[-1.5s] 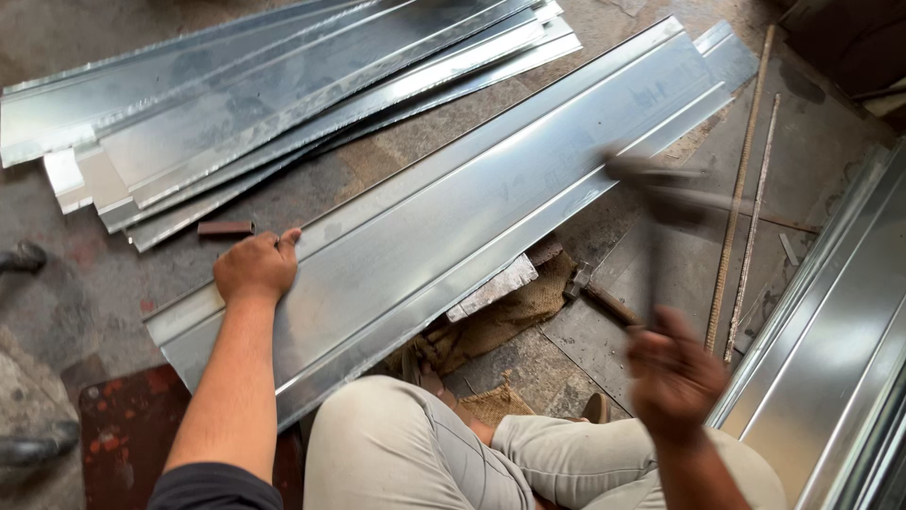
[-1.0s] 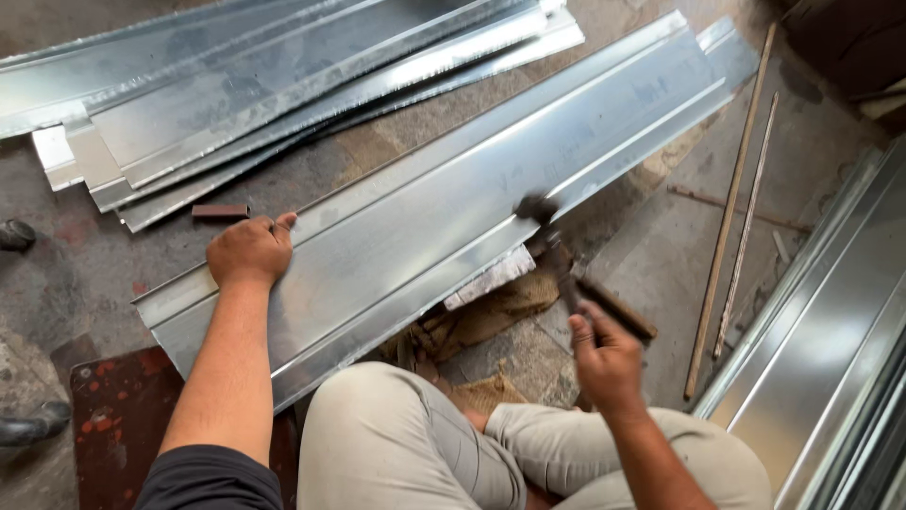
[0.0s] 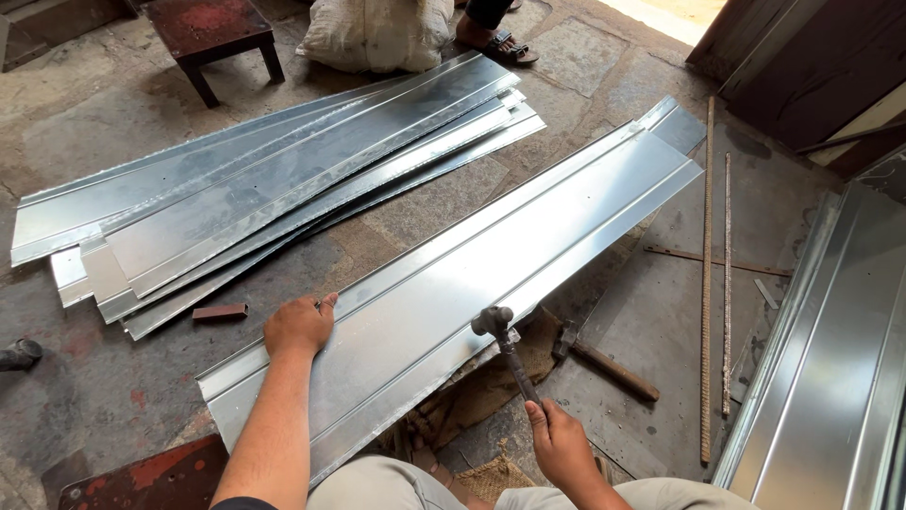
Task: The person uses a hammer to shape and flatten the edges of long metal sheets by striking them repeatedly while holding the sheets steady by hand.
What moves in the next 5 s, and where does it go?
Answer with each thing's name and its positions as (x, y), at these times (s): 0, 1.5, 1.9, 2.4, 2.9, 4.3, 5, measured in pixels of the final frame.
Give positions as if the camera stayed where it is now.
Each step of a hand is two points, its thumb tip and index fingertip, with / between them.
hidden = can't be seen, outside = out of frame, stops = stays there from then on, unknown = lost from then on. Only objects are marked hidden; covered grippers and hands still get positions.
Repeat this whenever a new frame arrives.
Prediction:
ball-peen hammer: (510, 354) (542, 378) (675, 391) (522, 333) (491, 354) (579, 324) (670, 367)
long galvanized metal sheet: (460, 293) (470, 269) (457, 260) (453, 255) (454, 258) stops
left hand: (332, 296)/(315, 312) (333, 285)/(308, 319) (323, 284)/(300, 317) (317, 281)/(296, 314) (317, 284)/(296, 315) (314, 291)/(293, 316) (314, 291)/(295, 321)
right hand: (530, 405)/(538, 423) (538, 416)/(547, 420) (598, 423)/(597, 416) (541, 401)/(541, 398) (517, 407)/(519, 401) (577, 398)/(577, 368) (610, 421)/(604, 377)

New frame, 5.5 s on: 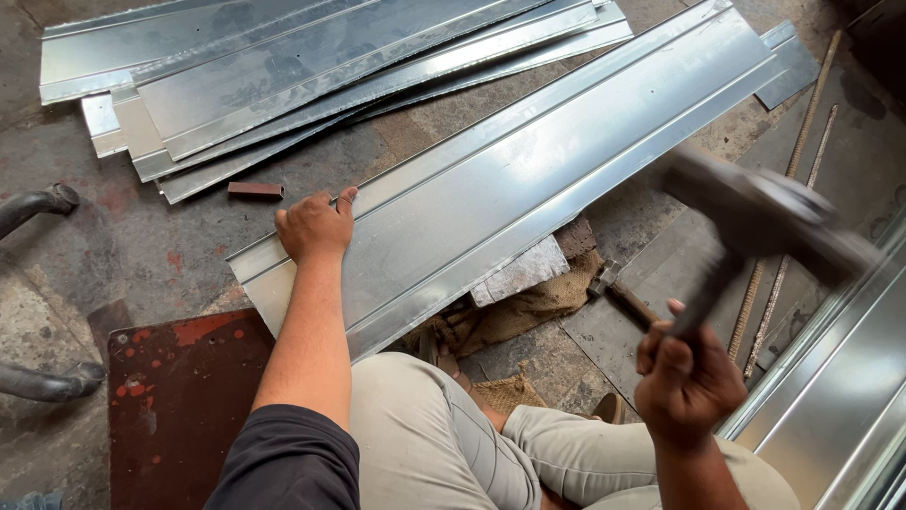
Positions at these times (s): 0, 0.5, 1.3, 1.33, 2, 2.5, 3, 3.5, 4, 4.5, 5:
ball-peen hammer: (736, 258) (627, 235) (762, 395) (716, 378) (616, 309) (796, 350) (849, 242) (657, 236) (603, 226) (567, 259) (569, 277)
long galvanized metal sheet: (510, 181) (502, 184) (501, 182) (501, 184) (499, 184) (496, 185) (496, 182) (493, 184) stops
right hand: (665, 345)/(655, 317) (626, 330)/(636, 302) (658, 381)/(669, 342) (634, 368)/(643, 335) (598, 344)/(606, 322) (686, 374)/(691, 333) (710, 327)/(716, 295) (644, 327)/(665, 300) (607, 310)/(614, 292) (583, 314)/(588, 303) (590, 324)/(600, 303)

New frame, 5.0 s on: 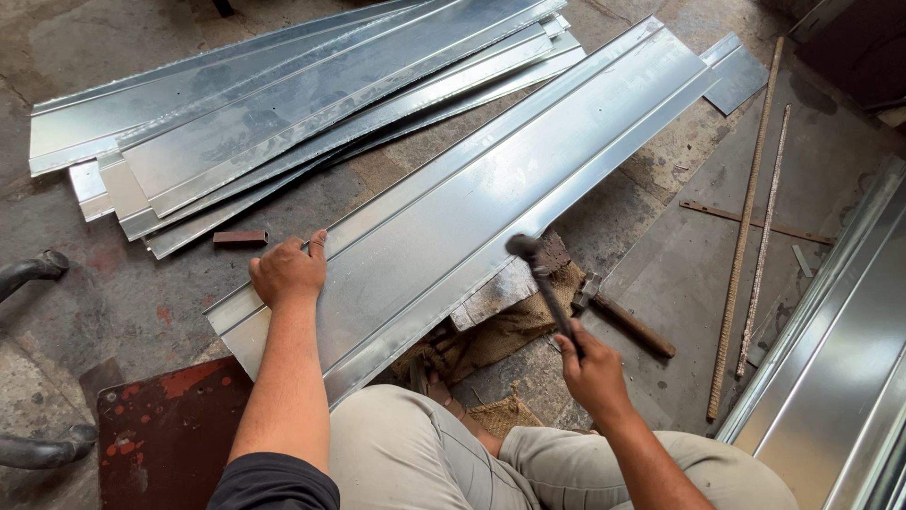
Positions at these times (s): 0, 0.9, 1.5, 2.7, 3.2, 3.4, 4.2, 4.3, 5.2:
ball-peen hammer: (544, 283) (563, 295) (527, 299) (717, 241) (523, 285) (635, 229) (777, 376) (576, 290) (671, 233)
long galvanized metal sheet: (464, 208) (416, 238) (429, 247) (413, 256) (411, 254) (406, 252) (398, 262) stops
left hand: (323, 233)/(304, 261) (262, 275)/(244, 289) (283, 277)/(261, 280) (359, 207)/(332, 234) (362, 199)/(333, 230) (355, 201)/(327, 229) (346, 210)/(318, 236) (346, 210)/(319, 235) (339, 211)/(314, 233)
right hand: (568, 327)/(576, 306) (564, 334)/(562, 320) (534, 326)/(545, 311) (678, 299)/(702, 270) (535, 322)/(536, 301) (623, 296)/(636, 264) (656, 338)/(652, 314) (556, 317)/(554, 306) (676, 300)/(653, 290)

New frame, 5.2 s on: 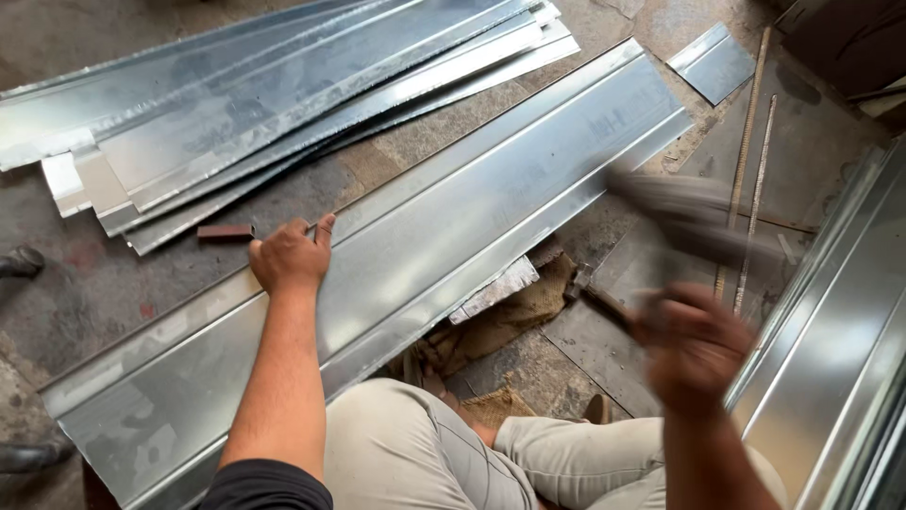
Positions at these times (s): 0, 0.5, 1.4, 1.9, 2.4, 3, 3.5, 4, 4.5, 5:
ball-peen hammer: (677, 248) (568, 259) (790, 435) (840, 392) (636, 260) (637, 250) (554, 281) (536, 308) (529, 304) (612, 393)
long galvanized metal sheet: (392, 272) (387, 276) (368, 293) (357, 295) (354, 296) (349, 307) (346, 307) (342, 315) (357, 312) (358, 305)
left hand: (333, 217)/(308, 239) (329, 226)/(303, 250) (309, 239)/(280, 261) (296, 243)/(267, 269) (283, 247)/(256, 270) (275, 258)/(249, 275) (269, 264)/(241, 276) (269, 267)/(240, 288) (287, 283)/(266, 275) (364, 352)/(354, 321)
right hand: (681, 317)/(657, 305) (590, 305)/(577, 334) (739, 427)/(715, 380) (715, 397)/(685, 363) (641, 328)/(614, 327) (644, 325)/(616, 334) (574, 333)/(576, 346) (556, 354)/(564, 362) (543, 347)/(553, 357) (619, 417)/(609, 443)

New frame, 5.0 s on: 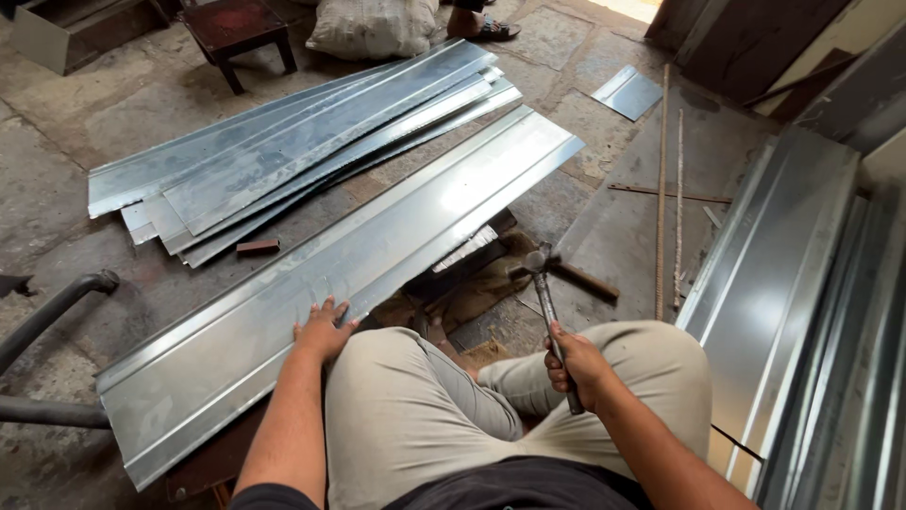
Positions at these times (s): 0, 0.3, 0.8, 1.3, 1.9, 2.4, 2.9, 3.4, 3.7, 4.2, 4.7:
ball-peen hammer: (546, 305) (607, 303) (572, 293) (577, 313) (590, 310) (551, 306) (529, 316) (609, 218) (611, 266) (610, 247) (558, 191)
long galvanized metal sheet: (347, 280) (337, 280) (370, 286) (368, 277) (368, 277) (368, 277) (342, 271) (324, 262) (322, 257) (320, 268) (316, 275)
left hand: (356, 323)/(347, 302) (348, 323)/(335, 299) (352, 354)/(338, 331) outside/(315, 455) (318, 406)/(325, 408) (316, 256)/(311, 254) (344, 203)/(320, 221) (330, 195)/(306, 220) (328, 194)/(301, 209) (329, 201)/(305, 217) (324, 207)/(299, 226)
right hand: (555, 322)/(550, 345) (622, 328)/(604, 356) (576, 328)/(567, 347) (576, 342)/(572, 362) (584, 340)/(587, 360) (549, 335)/(554, 356) (532, 344)/(530, 362) (555, 256)/(556, 251) (563, 261)/(557, 254) (534, 273)/(535, 273) (528, 239)/(529, 257)

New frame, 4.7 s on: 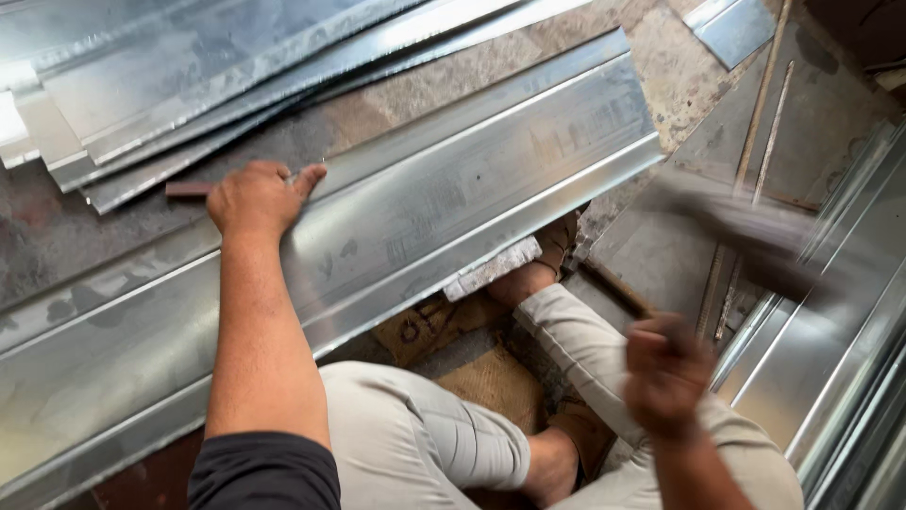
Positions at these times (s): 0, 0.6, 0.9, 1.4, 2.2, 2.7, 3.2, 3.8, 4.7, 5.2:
ball-peen hammer: (722, 269) (741, 249) (650, 317) (868, 358) (842, 418) (730, 354) (783, 431) (742, 411) (600, 231) (541, 274)
long galvanized metal sheet: (311, 262) (299, 273) (297, 268) (296, 276) (285, 305) (282, 309) (274, 307) (269, 316) (252, 319) (258, 327)
left hand: (330, 172)/(291, 189) (306, 188)/(271, 198) (300, 190)/(273, 194) (319, 178)/(288, 205) (303, 223)/(264, 216) (393, 163)/(352, 157) (387, 158)/(349, 160) (372, 169)/(337, 171) (349, 182)/(318, 179) (347, 188)/(317, 181)
right hand: (649, 327)/(641, 352) (672, 318)/(653, 327) (591, 329)/(593, 325) (758, 367)/(746, 344) (758, 405)/(751, 367) (667, 382)/(665, 364) (641, 357)/(641, 339) (641, 367)/(622, 322) (604, 298)/(602, 309) (556, 317)/(555, 313)

